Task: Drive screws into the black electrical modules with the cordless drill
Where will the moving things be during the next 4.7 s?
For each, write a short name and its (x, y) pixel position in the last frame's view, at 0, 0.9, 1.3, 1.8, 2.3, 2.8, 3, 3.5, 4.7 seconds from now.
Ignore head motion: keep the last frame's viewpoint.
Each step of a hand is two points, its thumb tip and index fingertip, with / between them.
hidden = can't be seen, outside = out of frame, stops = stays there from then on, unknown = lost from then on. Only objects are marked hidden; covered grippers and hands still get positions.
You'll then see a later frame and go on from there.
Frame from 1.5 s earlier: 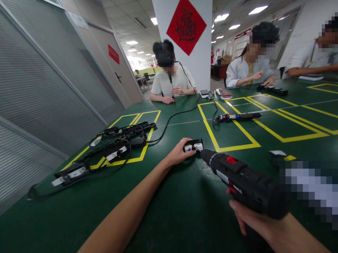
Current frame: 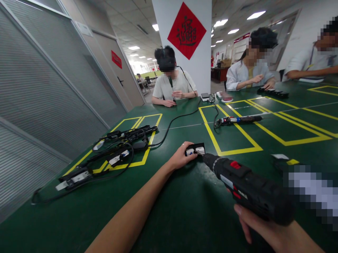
right hand: (236, 205)/(249, 237) (237, 203)/(251, 237) (234, 205)/(249, 237) (238, 203)/(254, 239) (238, 203)/(250, 237) (238, 205)/(250, 240) (238, 205)/(252, 241) (235, 203)/(233, 205) (235, 203)/(231, 188)

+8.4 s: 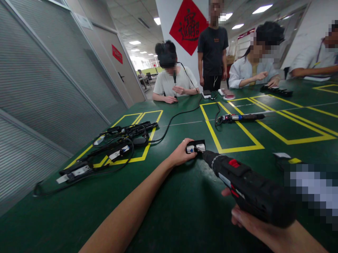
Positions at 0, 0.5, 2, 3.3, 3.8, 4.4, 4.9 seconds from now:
right hand: (233, 207)/(224, 188) (233, 204)/(228, 196) (231, 201)/(230, 200) (238, 202)/(242, 217) (239, 200)/(236, 205) (238, 200)/(243, 217) (237, 206)/(237, 212)

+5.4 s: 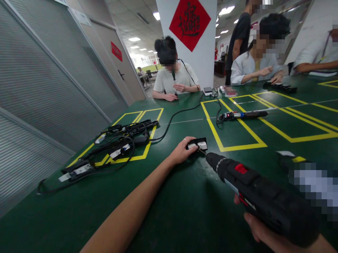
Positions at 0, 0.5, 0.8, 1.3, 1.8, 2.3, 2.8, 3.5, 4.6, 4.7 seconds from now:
black and red cordless drill: (260, 195) (256, 195) (256, 192) (254, 191) (252, 191) (250, 191) (249, 192) (251, 189) stops
right hand: (245, 213)/(237, 199) (244, 214)/(235, 203) (243, 211)/(235, 201) (242, 210)/(233, 200) (241, 208)/(233, 199) (242, 207)/(235, 195) (241, 211)/(232, 194) (238, 206)/(235, 206) (239, 207)/(234, 199) (239, 206)/(234, 200)

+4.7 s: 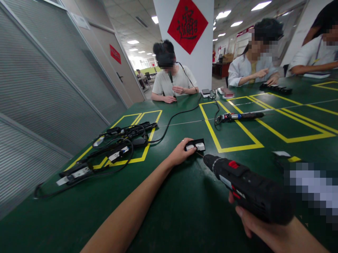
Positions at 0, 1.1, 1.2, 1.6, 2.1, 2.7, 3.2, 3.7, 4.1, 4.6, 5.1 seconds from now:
right hand: (235, 206)/(231, 200) (234, 203)/(234, 204) (234, 202)/(233, 204) (235, 200)/(232, 197) (236, 203)/(234, 196) (236, 201)/(233, 195) stops

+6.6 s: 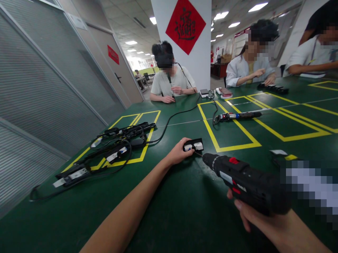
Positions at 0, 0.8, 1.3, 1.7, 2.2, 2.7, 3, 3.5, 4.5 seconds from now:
black and red cordless drill: (246, 182) (244, 181) (229, 181) (221, 181) (220, 201) stops

